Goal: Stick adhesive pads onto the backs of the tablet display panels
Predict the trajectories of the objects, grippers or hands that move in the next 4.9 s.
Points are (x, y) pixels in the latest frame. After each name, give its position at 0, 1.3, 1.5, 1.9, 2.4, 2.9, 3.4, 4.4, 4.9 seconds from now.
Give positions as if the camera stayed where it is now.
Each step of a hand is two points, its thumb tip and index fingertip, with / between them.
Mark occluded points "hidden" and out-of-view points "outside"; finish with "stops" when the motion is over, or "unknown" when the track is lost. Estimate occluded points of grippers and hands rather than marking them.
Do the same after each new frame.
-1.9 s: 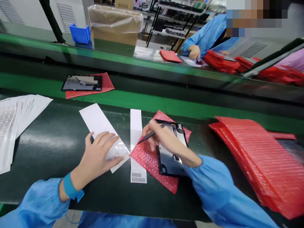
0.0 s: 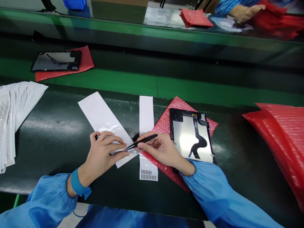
black tweezers: (142, 141) (195, 128) (197, 130) (195, 131) (192, 130) (192, 130) (192, 130) (193, 129) (201, 147)
tablet display panel: (191, 138) (193, 155) (192, 154) (194, 154) (195, 154) (195, 153) (198, 153) (199, 153) (207, 157)
wide white adhesive pad sheet: (108, 129) (117, 125) stops
narrow white adhesive pad strip: (148, 138) (154, 170) stops
left hand: (128, 153)/(126, 147) (178, 172)/(177, 161) (174, 162)/(178, 152) (174, 162)/(178, 152) (175, 161)/(178, 152) (174, 162)/(177, 152) (175, 159)/(178, 152) (177, 168)/(174, 141) (167, 173)/(163, 139)
right hand: (137, 147)/(137, 141) (197, 128)/(201, 120) (194, 130)/(201, 125) (192, 132)/(197, 125) (190, 131)/(191, 122) (190, 131)/(190, 122) (190, 131)/(191, 122) (191, 129)/(196, 123) (196, 152)/(195, 145)

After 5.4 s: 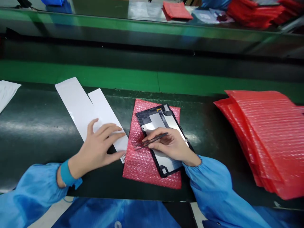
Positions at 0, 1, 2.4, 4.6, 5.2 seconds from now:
black tweezers: (152, 141) (140, 145) (162, 123) (192, 112) (181, 117)
tablet display panel: (164, 139) (164, 139) (162, 133) (263, 161) (236, 156)
narrow white adhesive pad strip: (109, 125) (113, 120) (112, 123) stops
left hand: (122, 144)/(123, 131) (123, 152)/(125, 146) (141, 147)/(144, 144) unknown
right hand: (148, 146)/(148, 140) (134, 148)/(136, 143) (158, 125)/(160, 123) (182, 109)/(179, 111) (171, 119)/(176, 113)

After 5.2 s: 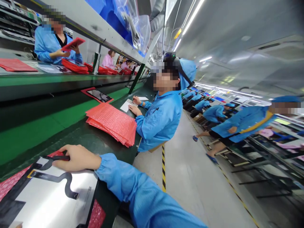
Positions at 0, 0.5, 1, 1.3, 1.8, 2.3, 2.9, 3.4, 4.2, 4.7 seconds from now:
black tweezers: (61, 158) (61, 144) (44, 135) (35, 131) (32, 138) (30, 138) (35, 135) hidden hidden hidden
red bubble-wrap sleeve: (53, 196) outside hidden hidden hidden hidden hidden hidden hidden hidden
tablet display panel: (99, 95) (99, 95) (99, 95) (99, 95) (99, 95) (99, 95) (99, 95) (99, 95) (77, 101) (71, 102)
red bubble-wrap sleeve: (97, 96) (97, 96) (97, 96) (97, 96) (97, 96) (97, 96) (97, 96) (97, 96) (73, 102) (67, 103)
right hand: (47, 171)/(56, 157) (47, 151)/(52, 152) (15, 131)/(20, 138) (18, 131)/(23, 140) (4, 140)/(32, 147) (4, 139)/(25, 149) (12, 137)/(24, 141) (79, 117)/(84, 114) (71, 108)/(76, 107) (65, 103)/(69, 102)

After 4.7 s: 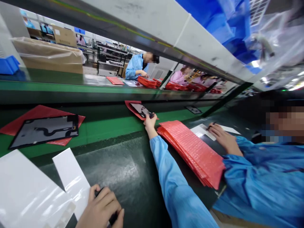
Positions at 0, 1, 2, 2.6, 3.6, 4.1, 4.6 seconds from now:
black tweezers: hidden (148, 135) (67, 198) (68, 198) (125, 153) (124, 159) (124, 163)
tablet display panel: (142, 111) (128, 162) (114, 175) (114, 175) (129, 180) (135, 187) (132, 183)
red bubble-wrap sleeve: (140, 111) (125, 157) (131, 190) stops
wide white adhesive pad sheet: (29, 193) (29, 193) (28, 199) (24, 205) (26, 203) stops
left hand: (116, 205)/(116, 214) (94, 212)/(95, 204) (54, 226)/(54, 213) (58, 224)/(58, 213) (94, 201)/(100, 187) (121, 205)/(124, 192) (121, 204)/(123, 191)
right hand: (144, 112)/(146, 111) (138, 140)/(137, 140) (60, 209)/(64, 199) (60, 209)/(66, 199) (123, 154)/(126, 146) (123, 157)/(125, 149) (121, 163)/(125, 154)

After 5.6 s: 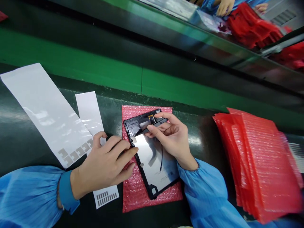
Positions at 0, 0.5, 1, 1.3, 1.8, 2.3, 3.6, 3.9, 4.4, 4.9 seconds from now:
black tweezers: (151, 127) (151, 127) (159, 120) (138, 147) (123, 171) (133, 183) (132, 185) (162, 138) (154, 134) (153, 135)
narrow white adhesive pad strip: (97, 149) (97, 149) (97, 149) (97, 149) (97, 149) (98, 142) (95, 147) (96, 153) stops
left hand: (135, 161)/(135, 148) (139, 169)/(135, 140) (139, 173)/(137, 143) (84, 158)/(81, 140) (90, 177)/(92, 168) (112, 192)/(111, 185) (114, 199)/(111, 188) (123, 195)/(120, 179) (132, 170)/(134, 150) (132, 172)/(134, 159)
right hand: (148, 127)/(154, 116) (147, 126)/(154, 116) (159, 122)/(164, 108) (129, 153)/(133, 143) (114, 180)/(115, 171) (124, 190)/(124, 182) (128, 190)/(128, 184) (155, 145)/(159, 138) (149, 138)/(151, 132) (147, 141)/(149, 134)

